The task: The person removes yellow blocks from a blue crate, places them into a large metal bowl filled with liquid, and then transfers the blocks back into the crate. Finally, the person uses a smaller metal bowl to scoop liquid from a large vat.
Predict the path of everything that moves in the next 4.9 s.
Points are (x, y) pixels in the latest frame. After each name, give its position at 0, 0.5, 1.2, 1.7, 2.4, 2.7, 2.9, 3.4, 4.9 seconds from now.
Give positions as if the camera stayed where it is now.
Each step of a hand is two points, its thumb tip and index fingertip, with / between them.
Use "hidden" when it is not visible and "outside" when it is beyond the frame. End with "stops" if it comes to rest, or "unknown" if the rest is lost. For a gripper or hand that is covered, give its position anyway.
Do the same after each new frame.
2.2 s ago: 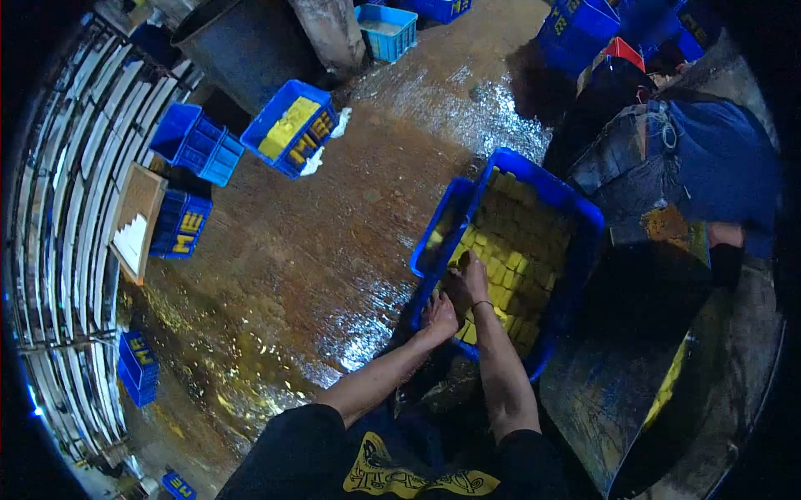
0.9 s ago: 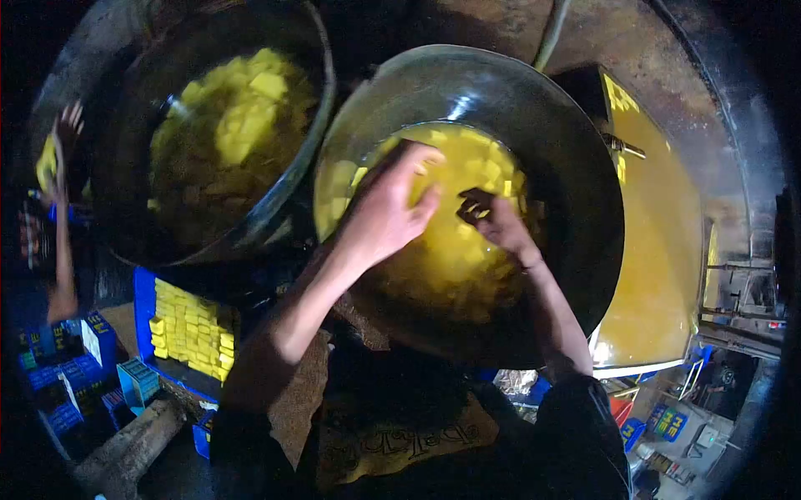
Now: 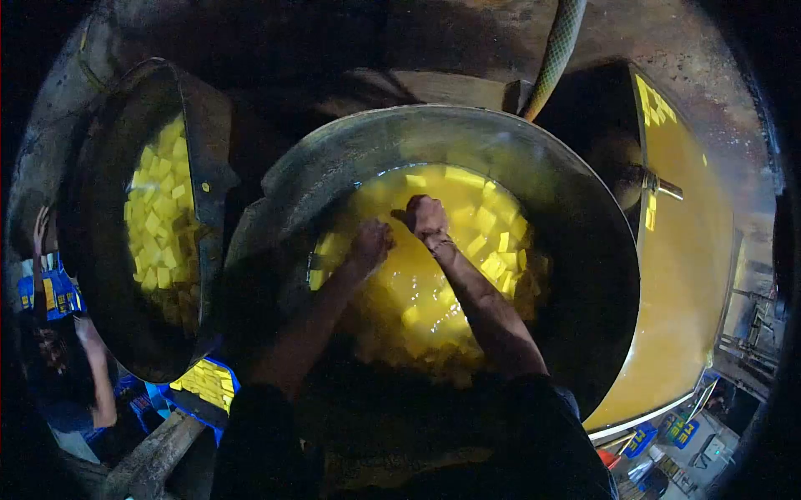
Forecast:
stack of yellow tofu blocks: (379, 235) (391, 225) (397, 249) (345, 207) (176, 442) (166, 450) (167, 431) (175, 388) (237, 403)
pair of yellow tofu blocks: hidden hidden hidden hidden (375, 338) (202, 453) (165, 455) (173, 435) hidden
left hand: (389, 240)/(392, 236) (397, 229)/(391, 217) (384, 226)/(398, 217) (322, 187)/(345, 177) (153, 431)/(141, 411) (155, 447)/(142, 434) (158, 432)/(152, 419) (166, 386)/(166, 377) (223, 405)/(226, 387)
right hand: (399, 214)/(412, 210) (436, 217)/(428, 210) (401, 233)/(401, 209) (390, 221)/(395, 218) (358, 326)/(352, 314) (206, 457)/(186, 438) (165, 459)/(154, 443) (171, 434)/(160, 421) (382, 297)/(378, 278)

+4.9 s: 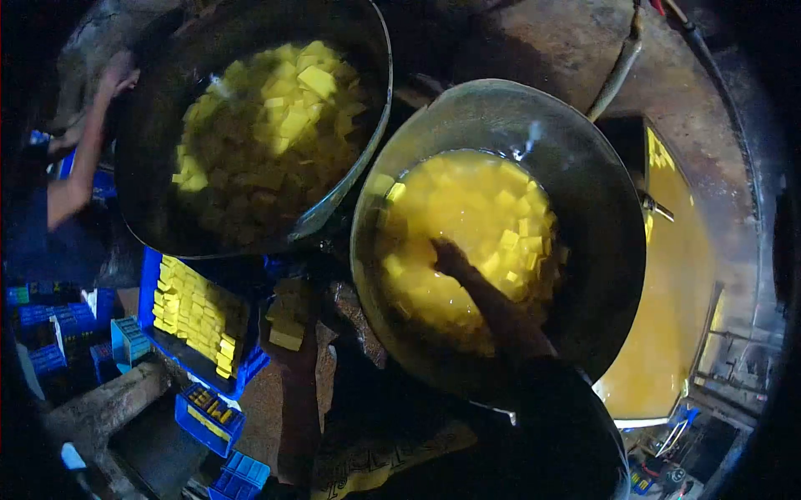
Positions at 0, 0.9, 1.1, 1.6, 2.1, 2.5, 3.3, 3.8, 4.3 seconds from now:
stack of yellow tofu blocks: (288, 315) (253, 325) (237, 325) (183, 359) (183, 322) (218, 314) hidden hidden hidden
pair of yellow tofu blocks: hidden (408, 233) (253, 336) hidden hidden hidden hidden hidden hidden
left hand: (271, 313)/(277, 295) (225, 331)/(235, 304) (210, 328)/(220, 302) (180, 346)/(182, 330) (176, 325)/(184, 310) (207, 312)/(225, 311) (491, 278)/(500, 273) (461, 312)/(461, 303) (500, 262)/(502, 256)
right hand: (432, 256)/(432, 238) (409, 242)/(400, 224) (267, 353)/(250, 313) (176, 379)/(157, 335) (174, 326)/(184, 323) (203, 305)/(214, 300) (504, 294)/(508, 281) (482, 311)/(481, 309) (533, 250)/(529, 244)

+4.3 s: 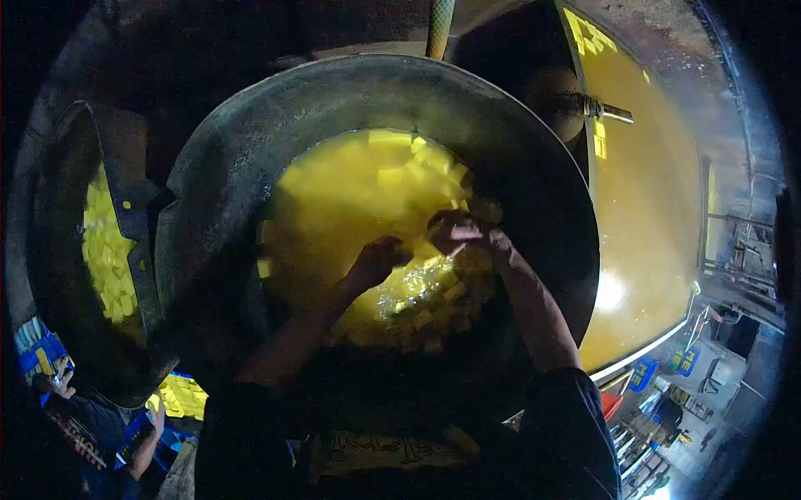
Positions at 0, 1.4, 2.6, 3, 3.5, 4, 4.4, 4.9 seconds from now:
stack of yellow tofu blocks: (398, 254) (375, 238) (161, 361) (173, 409) (192, 432) (213, 421) (212, 401) hidden
pair of yellow tofu blocks: hidden hidden (342, 263) (183, 471) hidden hidden hidden hidden
left hand: (402, 259)/(404, 249) (353, 214)/(366, 201) (133, 400)/(124, 354) (159, 441)/(152, 417) (174, 438)/(171, 431) (230, 418)/(221, 418) (225, 414)/(217, 418) (249, 449)/(225, 434)
right hand: (434, 234)/(431, 224) (365, 213)/(360, 191) (343, 257)/(332, 234) (187, 476)/(172, 460) (180, 459)/(151, 443) (189, 447)/(197, 437) (181, 429)/(179, 414) (405, 382)/(399, 356)

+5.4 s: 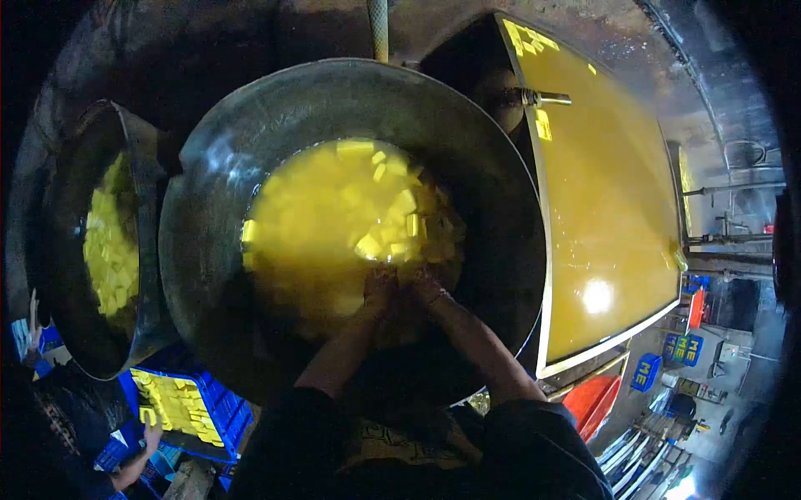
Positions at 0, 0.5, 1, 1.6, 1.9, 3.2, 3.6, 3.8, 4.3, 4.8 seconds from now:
stack of yellow tofu blocks: hidden (402, 228) (404, 215) (358, 208) (361, 219) (326, 162) (137, 276) (127, 358) (145, 412) (174, 431)
pair of yellow tofu blocks: hidden hidden hidden hidden hidden hidden (383, 213) (342, 236) (150, 441) hidden
left hand: (388, 273)/(386, 265) (403, 230)/(410, 222) (408, 218)/(409, 209) (342, 197)/(351, 189) (350, 204)/(361, 194) (294, 155)/(315, 140) (121, 276)/(130, 236) (121, 365)/(123, 324) (143, 423)/(138, 405) (160, 428)/(157, 412)
right hand: (407, 276)/(404, 266) (419, 200)/(416, 194) (379, 174)/(382, 172) (383, 205)/(375, 192) (365, 209)/(360, 194) (399, 189)/(399, 191) (383, 218)/(381, 209) (342, 234)/(330, 220) (151, 442)/(143, 430) (171, 431)/(156, 418)

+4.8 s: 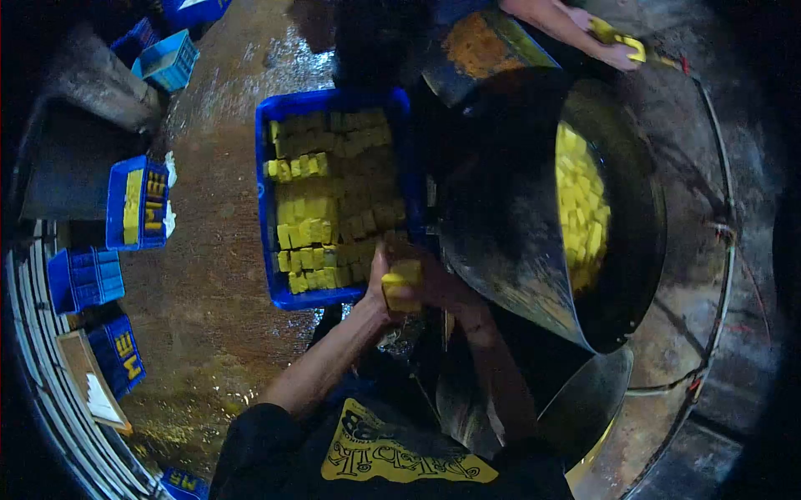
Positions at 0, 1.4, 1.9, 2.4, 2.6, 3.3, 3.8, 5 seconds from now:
stack of yellow tofu blocks: hidden hidden hidden (527, 409) (522, 408) (532, 376) (545, 397) (636, 392)
left hand: (383, 235)/(420, 245) (613, 405)/(623, 395) (491, 419)/(487, 414) (526, 411)/(528, 409) (522, 408)/(523, 405) (541, 373)/(536, 373) (551, 384)/(552, 386) (642, 389)/(649, 378)
right hand: (402, 277)/(408, 238) (599, 443)/(604, 434) (485, 413)/(483, 412) (525, 404)/(526, 400) (540, 391)/(539, 389) (551, 402)/(550, 391) (554, 400)/(555, 392) (514, 366)/(511, 371)

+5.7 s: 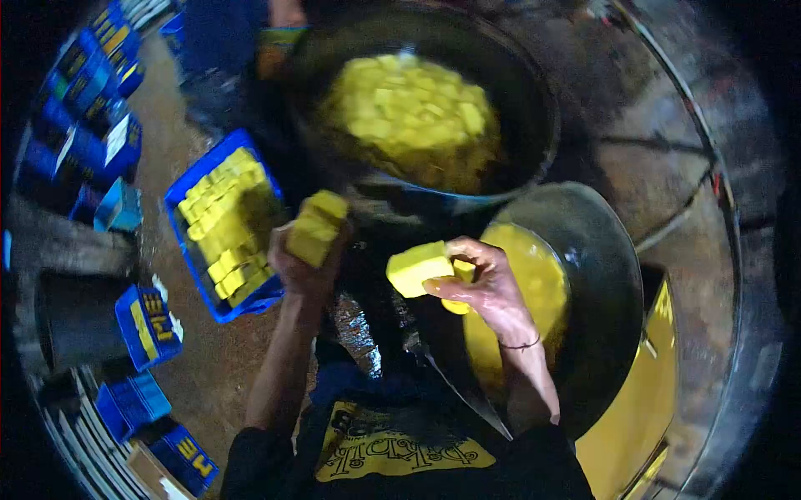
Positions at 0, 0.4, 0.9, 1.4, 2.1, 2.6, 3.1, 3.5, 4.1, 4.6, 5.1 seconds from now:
stack of yellow tofu blocks: (317, 227) (237, 246) (210, 231) (215, 244) hidden hidden hidden hidden hidden hidden hidden
pair of yellow tofu blocks: (428, 272) (237, 252) hidden hidden hidden hidden hidden hidden hidden hidden hidden
stack of yellow tofu blocks: hidden hidden hidden hidden hidden hidden hidden hidden (519, 270) (519, 267) (541, 280)
left hand: (286, 220)/(309, 205) (234, 231)/(250, 216) (206, 238)/(221, 239) (230, 270)/(216, 259) (564, 281)/(571, 266) (447, 321)/(446, 315) (498, 301)/(496, 293) (527, 295)/(525, 287) (523, 257)/(524, 259) (523, 255)/(523, 258) (535, 267)/(537, 271)
right hand: (429, 286)/(435, 257) (224, 250)/(234, 226) (199, 209)/(194, 219) (205, 229)/(223, 221) (573, 322)/(577, 309) (485, 338)/(494, 331) (541, 314)/(536, 313) (545, 258)/(544, 262) (534, 263)/(535, 262) (555, 275)/(551, 270) (556, 279)/(554, 277)

